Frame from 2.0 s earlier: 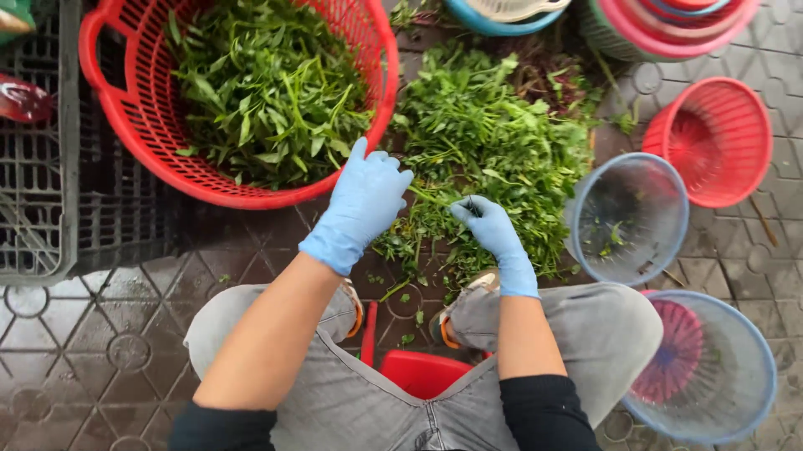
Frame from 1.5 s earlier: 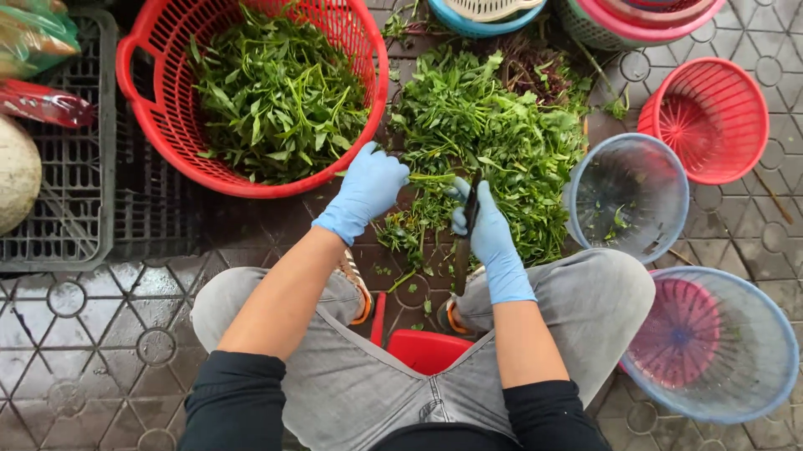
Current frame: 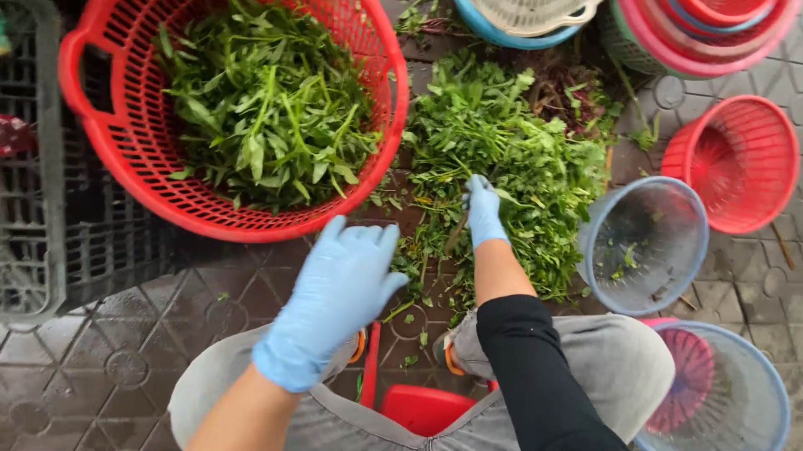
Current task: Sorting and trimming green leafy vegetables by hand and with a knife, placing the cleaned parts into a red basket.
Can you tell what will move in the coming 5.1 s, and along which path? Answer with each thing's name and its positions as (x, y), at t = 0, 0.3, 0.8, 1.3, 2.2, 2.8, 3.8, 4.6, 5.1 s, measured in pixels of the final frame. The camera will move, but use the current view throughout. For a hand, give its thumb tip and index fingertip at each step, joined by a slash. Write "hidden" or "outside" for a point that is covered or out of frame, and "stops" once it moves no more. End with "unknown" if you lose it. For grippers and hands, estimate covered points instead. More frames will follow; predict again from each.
wooden-handled knife: (465, 215) (479, 219) (521, 266) (469, 276) (481, 190) (516, 267) (492, 266) (479, 196) (478, 247)
leafy green sprig: (452, 179) (451, 191) (467, 216) (443, 255) hidden hidden hidden hidden hidden
left hand: (403, 285)/(393, 236) (416, 271)/(401, 231) (440, 220)/(433, 214) (428, 263)/(421, 267) (388, 248)/(376, 203) (443, 240)/(456, 208) (379, 212)/(366, 192) (408, 281)/(395, 229) (428, 234)/(430, 229)
right hand: (473, 178)/(478, 178) (475, 182)/(475, 180) (525, 232)/(506, 220) (510, 230)/(491, 222) (466, 180)/(469, 173) (488, 245)/(485, 237) (541, 235)/(514, 237) (457, 181)/(455, 169) (461, 244)/(463, 235)

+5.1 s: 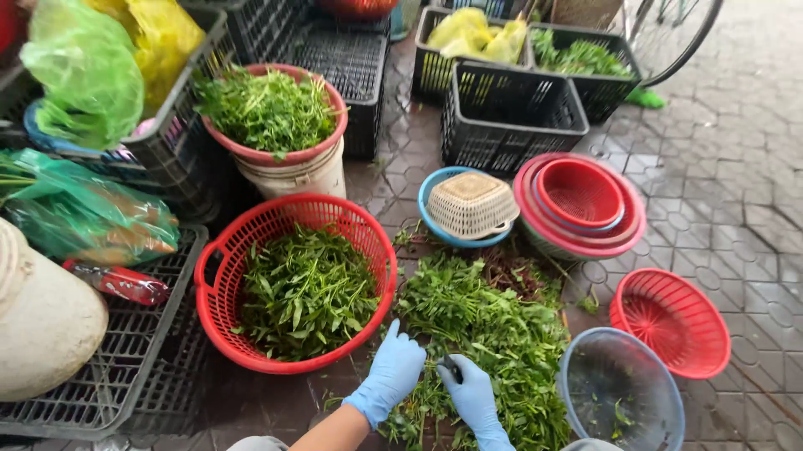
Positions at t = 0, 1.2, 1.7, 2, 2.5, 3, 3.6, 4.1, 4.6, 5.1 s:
wooden-handled knife: (454, 372) (455, 397) (444, 409) (435, 413) (449, 420) (416, 423) (457, 407) (383, 432) (505, 434) (549, 311)
left hand: (413, 362)/(415, 359) (414, 394)/(414, 396) (411, 387)/(411, 390) (408, 385)/(407, 389) (351, 325)/(320, 295) (391, 381)/(376, 355) (394, 367)/(386, 345) (378, 377)/(373, 342) (372, 335)/(359, 320) (379, 365)/(369, 366)
right hand: (440, 369)/(442, 363) (453, 369)/(449, 355) (438, 375)/(431, 363) (431, 382)/(430, 362) (475, 368)/(445, 372) (435, 378)/(420, 389) (453, 399)/(463, 395) (386, 442)/(387, 439) (490, 413)/(501, 419) (550, 306)/(544, 309)

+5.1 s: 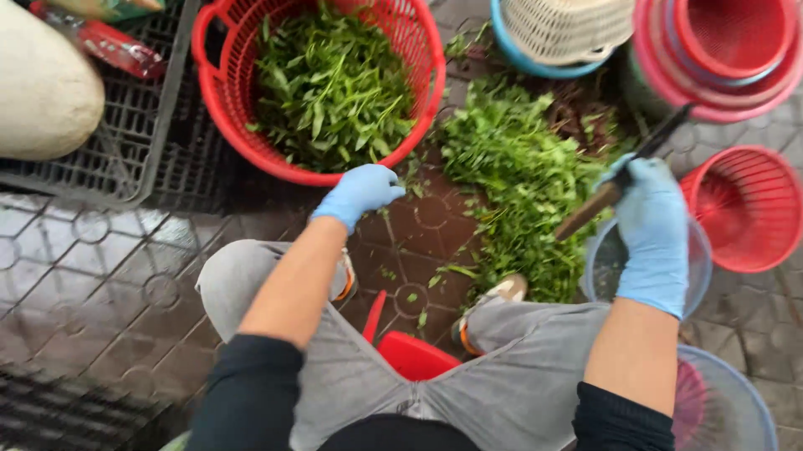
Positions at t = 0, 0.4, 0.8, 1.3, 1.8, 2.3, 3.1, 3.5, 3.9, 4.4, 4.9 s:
wooden-handled knife: (621, 179) (664, 207) (685, 194) (566, 197) (509, 179) (443, 283) (450, 230) (451, 244) (471, 232) (502, 240) (511, 249)
large clump of leafy greens: hidden hidden (480, 149) (480, 149) (475, 150) (433, 202) (422, 172) (422, 172) hidden hidden hidden
small bunch of leafy stems: hidden hidden hidden hidden hidden hidden hidden hidden (439, 213) (452, 220) (463, 221)
left hand: (401, 196)/(390, 194) (357, 235)/(355, 229) (395, 238)/(389, 239) (372, 141)/(356, 131) (404, 213)/(402, 174) (419, 211)/(411, 184) (403, 216)/(398, 172) (404, 217)/(401, 178) (418, 202)/(407, 179) (448, 234)/(441, 194) (453, 233)/(451, 214)
right hand: (625, 173)/(616, 175) (670, 181)/(650, 162) (703, 157)/(686, 144) (573, 145)/(587, 139) (499, 171)/(501, 153) (420, 276)/(417, 258) (443, 235)/(454, 222) (439, 239)/(460, 228) (457, 221)/(459, 215) (477, 226)/(476, 216) (495, 226)/(496, 215)

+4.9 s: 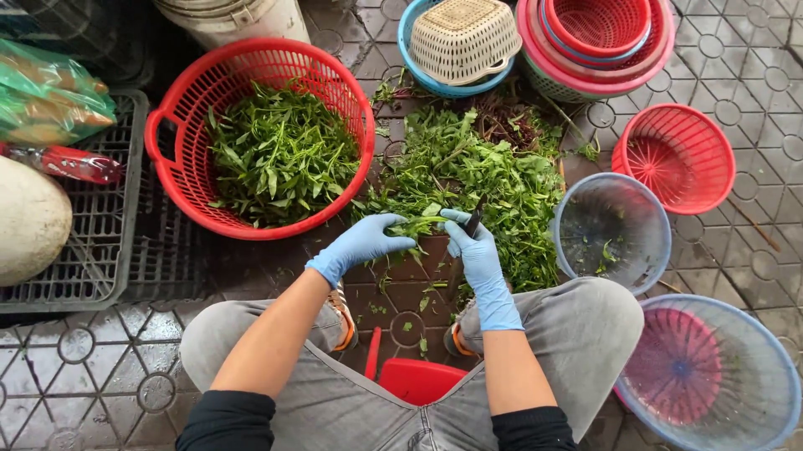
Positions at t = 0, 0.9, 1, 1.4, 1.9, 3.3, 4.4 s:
wooden-handled knife: (467, 238) (444, 244) (453, 246) (433, 236) (482, 256) (426, 242) (438, 263)
left hand: (410, 238)/(406, 224) (420, 231)/(416, 230) (417, 233)/(413, 232) (417, 241)/(411, 239) (409, 222)/(408, 221) (351, 202)/(341, 178) (418, 227)/(415, 228)
right hand: (445, 222)/(445, 212) (456, 210)/(448, 205) (483, 206)/(471, 201) (418, 236)/(418, 216) (517, 210)/(494, 214) (411, 237)/(417, 235) (447, 215)/(446, 218)

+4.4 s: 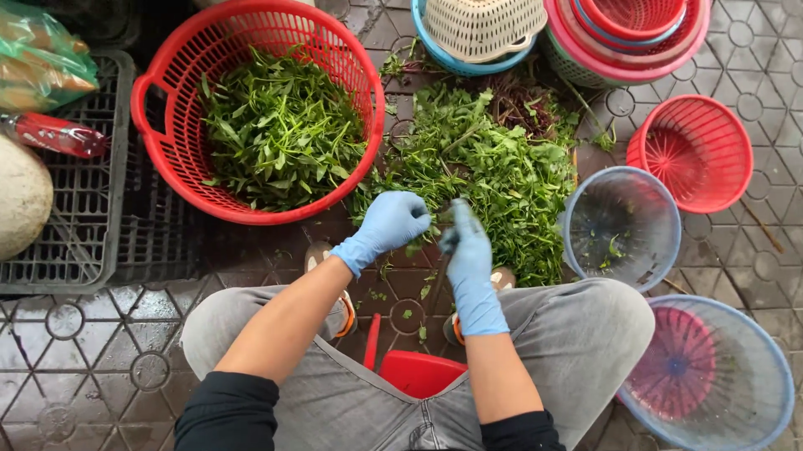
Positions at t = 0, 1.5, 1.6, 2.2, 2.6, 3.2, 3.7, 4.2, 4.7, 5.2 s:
wooden-handled knife: (448, 257) (466, 215) (472, 218) (445, 246) (487, 245) (445, 252) (454, 241) (458, 236) (455, 246) (467, 248)
left hand: (430, 218)/(426, 219) (398, 198)/(396, 186) (414, 208)/(415, 185) (422, 211)/(416, 212) (408, 209)/(404, 210) (340, 188)/(324, 150) (373, 201)/(364, 172) (415, 225)/(409, 201) (414, 193)/(414, 211) (396, 208)/(386, 197)
right hand: (461, 207)/(459, 210) (442, 200)/(444, 199) (446, 200)/(449, 200) (444, 211)/(440, 199) (535, 213)/(511, 210) (433, 229)/(438, 225) (438, 227)/(444, 234) (437, 213)/(441, 220) (464, 214)/(448, 201) (477, 202)/(476, 198)

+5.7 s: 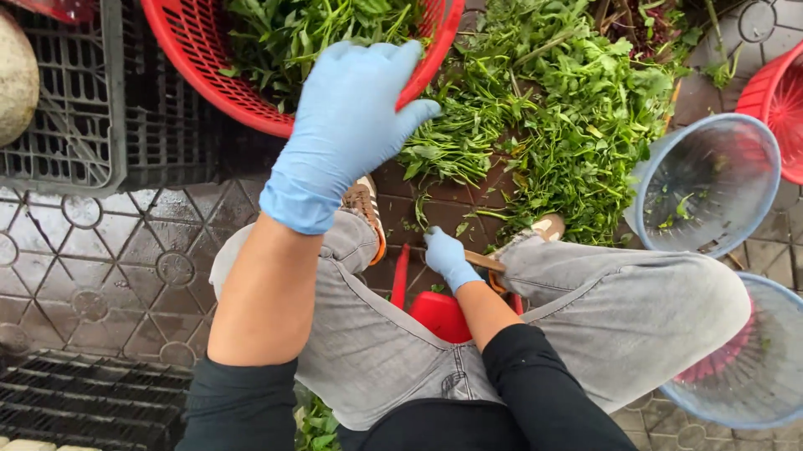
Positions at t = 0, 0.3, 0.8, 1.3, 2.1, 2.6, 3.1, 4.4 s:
wooden-handled knife: (458, 252) (475, 221) (517, 205) (523, 201) (534, 163) (537, 198) (534, 187) (560, 186)
handful of green stalks: (448, 157) (448, 157) (448, 157) (448, 157) (448, 157) (448, 157) (448, 157) (485, 160)
left hand: (436, 106)/(411, 58) (448, 148)/(448, 140) (475, 143)/(465, 146) (427, 100)/(405, 76) (448, 126)/(443, 99) (481, 133)/(477, 134) (439, 103)/(434, 92) (465, 166)/(447, 127)
right hand: (430, 247)/(426, 243) (452, 181)/(451, 209) (553, 164)/(511, 149) (565, 158)/(551, 158) (525, 132)/(522, 143) (579, 154)/(531, 143) (589, 156)/(565, 162) (539, 156)/(540, 150)

